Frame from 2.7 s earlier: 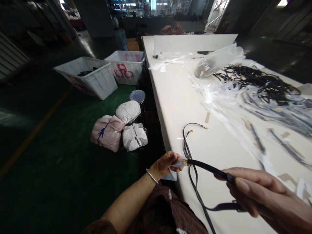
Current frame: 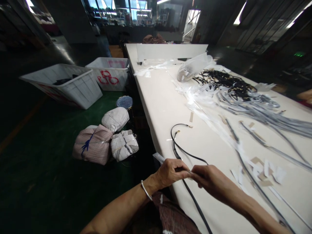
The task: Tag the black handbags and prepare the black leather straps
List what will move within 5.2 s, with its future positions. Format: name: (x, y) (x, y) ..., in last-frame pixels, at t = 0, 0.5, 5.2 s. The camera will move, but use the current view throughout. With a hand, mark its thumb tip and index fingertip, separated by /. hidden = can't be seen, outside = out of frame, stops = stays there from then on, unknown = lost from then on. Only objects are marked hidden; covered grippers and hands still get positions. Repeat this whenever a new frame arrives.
black leather strap with gold clasps: (197, 170) (187, 163) hidden
translucent white strap sleeve: (168, 165) (177, 164) hidden
left hand: (190, 173)/(189, 173) (181, 160)/(180, 165) (226, 110)/(229, 106)
right hand: (191, 173)/(198, 184) (186, 163)/(190, 170) unknown

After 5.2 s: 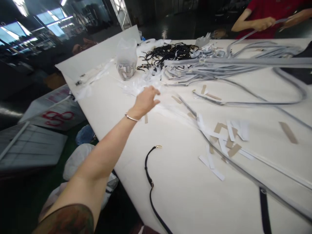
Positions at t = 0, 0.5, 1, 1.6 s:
black leather strap with gold clasps: (153, 207) (157, 185) (203, 155) (207, 158)
left hand: (157, 102)/(159, 95) (167, 151)/(165, 152) (173, 124)/(176, 123) (198, 124)/(199, 127)

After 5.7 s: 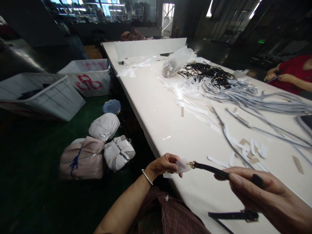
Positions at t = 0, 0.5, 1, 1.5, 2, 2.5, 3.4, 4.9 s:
black leather strap with gold clasps: (234, 185) (234, 187) (242, 188) (233, 185) (231, 183) (232, 182) (226, 183) (225, 184)
translucent white strap sleeve: (180, 167) (180, 168) (181, 168) (188, 173) (189, 168) (199, 170) (188, 173) (213, 175)
left hand: (180, 171)/(181, 169) (180, 173)/(182, 171) (187, 172)/(192, 170) (197, 171)/(198, 176) (197, 172)/(198, 170) (207, 177)/(207, 172) (203, 170)/(200, 176) (220, 188)/(212, 176)
right hand: (228, 173)/(222, 181) (228, 175)/(221, 181) (224, 176)/(221, 188) (219, 173)/(219, 180) (226, 173)/(222, 181) (217, 174)/(217, 177) (222, 186)/(213, 177) (233, 185)/(224, 193)

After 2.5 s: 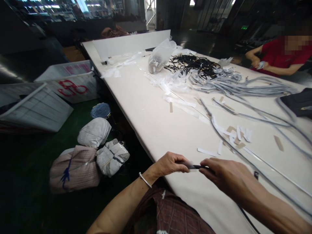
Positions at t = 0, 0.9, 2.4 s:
translucent white strap sleeve: (184, 166) (174, 171) (200, 169)
left hand: (191, 173)/(192, 167) (187, 166)/(186, 172) (205, 181)/(199, 169)
right hand: (201, 168)/(201, 170) (206, 179)/(198, 171) (214, 177)/(209, 185)

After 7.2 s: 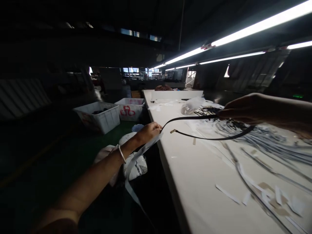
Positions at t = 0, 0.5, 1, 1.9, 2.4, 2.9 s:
black leather strap with gold clasps: (200, 118) (205, 137) (228, 168) (225, 140) (292, 173) outside
translucent white strap sleeve: (132, 164) (179, 176) (160, 172) (187, 167) (229, 192) (285, 226)
left hand: (161, 129)/(160, 132) (188, 134)/(185, 139) (174, 151)/(172, 154) (209, 135)/(207, 138) (233, 184)/(238, 196) outside/(291, 232)
right hand: (214, 114)/(221, 123) (213, 137)/(221, 142) outside (228, 106)/(236, 108) unknown

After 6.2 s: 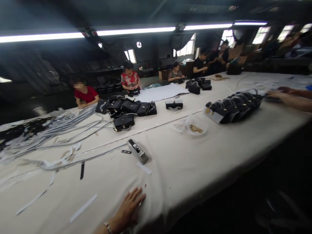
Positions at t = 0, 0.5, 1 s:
left hand: (133, 225)/(145, 194) (138, 178)/(134, 170) (151, 149)/(151, 147)

